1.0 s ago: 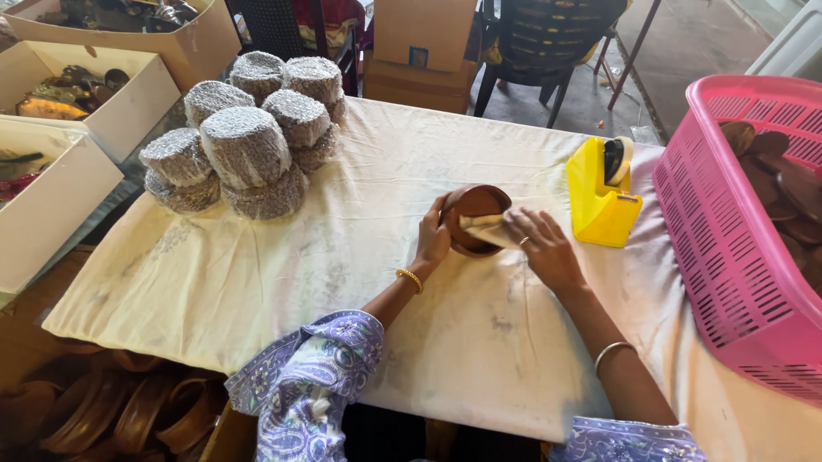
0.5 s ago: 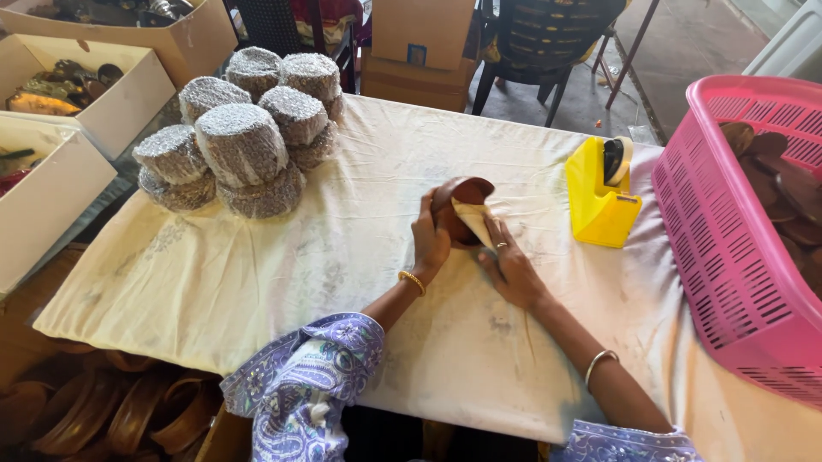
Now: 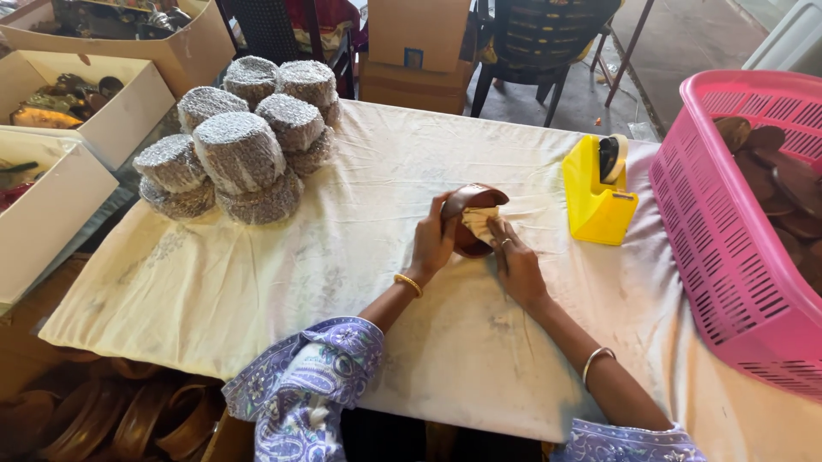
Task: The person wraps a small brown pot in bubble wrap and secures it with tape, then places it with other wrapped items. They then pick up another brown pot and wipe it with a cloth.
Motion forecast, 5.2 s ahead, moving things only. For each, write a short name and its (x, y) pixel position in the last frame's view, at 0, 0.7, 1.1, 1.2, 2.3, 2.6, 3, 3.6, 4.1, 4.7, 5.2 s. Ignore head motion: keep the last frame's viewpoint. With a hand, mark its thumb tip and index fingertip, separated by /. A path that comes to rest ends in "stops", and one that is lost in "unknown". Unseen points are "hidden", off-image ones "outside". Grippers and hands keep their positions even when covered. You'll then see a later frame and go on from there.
small brown wooden pot: (473, 218) (472, 216) (457, 209) (455, 208) (455, 209) (454, 207) (453, 207) (452, 207) (452, 207) stops
beige wiping cloth: (480, 223) (477, 222) (475, 218) (486, 215) (522, 219) (536, 223) (530, 228) (520, 232) (512, 238) (506, 246) (506, 218)
left hand: (455, 214)/(452, 192) (453, 215)/(454, 200) (436, 202)/(438, 195) (435, 201)/(437, 194) (434, 202)/(436, 197) (431, 202)/(435, 197) (431, 200)/(433, 195) (430, 201)/(434, 198) (431, 200)/(433, 197) (431, 201)/(434, 196) (439, 204)/(438, 197)
right hand: (495, 241)/(491, 216) (497, 236)/(499, 212) (498, 232)/(500, 227) (507, 224)/(507, 223) (534, 223)/(535, 209) (537, 218)/(532, 214) (536, 225)/(539, 215) (530, 242)/(532, 240) (529, 244)/(522, 240) (510, 248)/(524, 223) (512, 225)/(516, 211)

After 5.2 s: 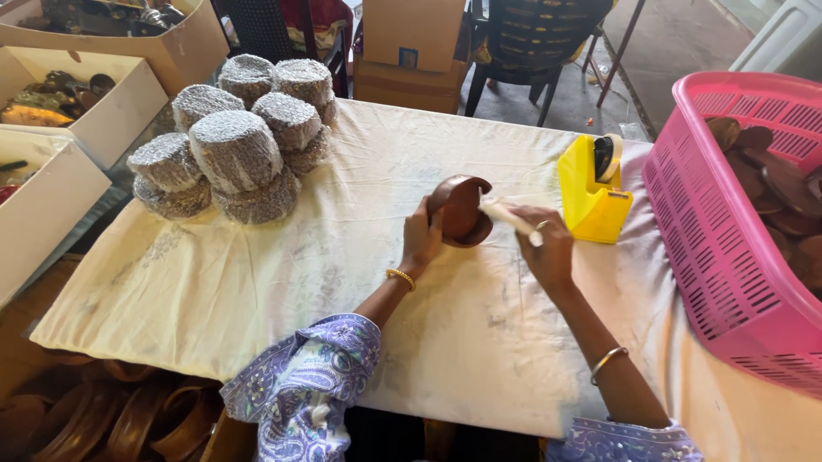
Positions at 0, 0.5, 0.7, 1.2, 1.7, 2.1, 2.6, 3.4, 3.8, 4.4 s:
small brown wooden pot: (460, 210) (470, 203) (477, 210) (475, 212) (472, 214) (471, 215) (471, 215) (474, 220) (473, 212) (478, 212)
beige wiping cloth: (509, 219) (466, 237) (488, 219) (481, 224) (472, 232) (463, 243) (462, 240) (490, 229) (459, 241) (469, 240)
left hand: (441, 206)/(440, 199) (449, 211)/(446, 195) (452, 214)/(448, 197) (453, 221)/(451, 206) (448, 220)/(446, 206) (446, 222)/(444, 201) (446, 221)/(444, 202) (450, 225)/(451, 205) (450, 213)/(449, 207) (452, 225)/(455, 205)
right hand: (514, 227)/(518, 212) (478, 247)/(467, 226) (503, 242)/(479, 230) (491, 250)/(473, 235) (485, 250)/(470, 232) (471, 257)/(465, 243) (472, 258)/(462, 245) (517, 244)/(495, 219) (469, 262)/(461, 230) (481, 259)/(464, 231)

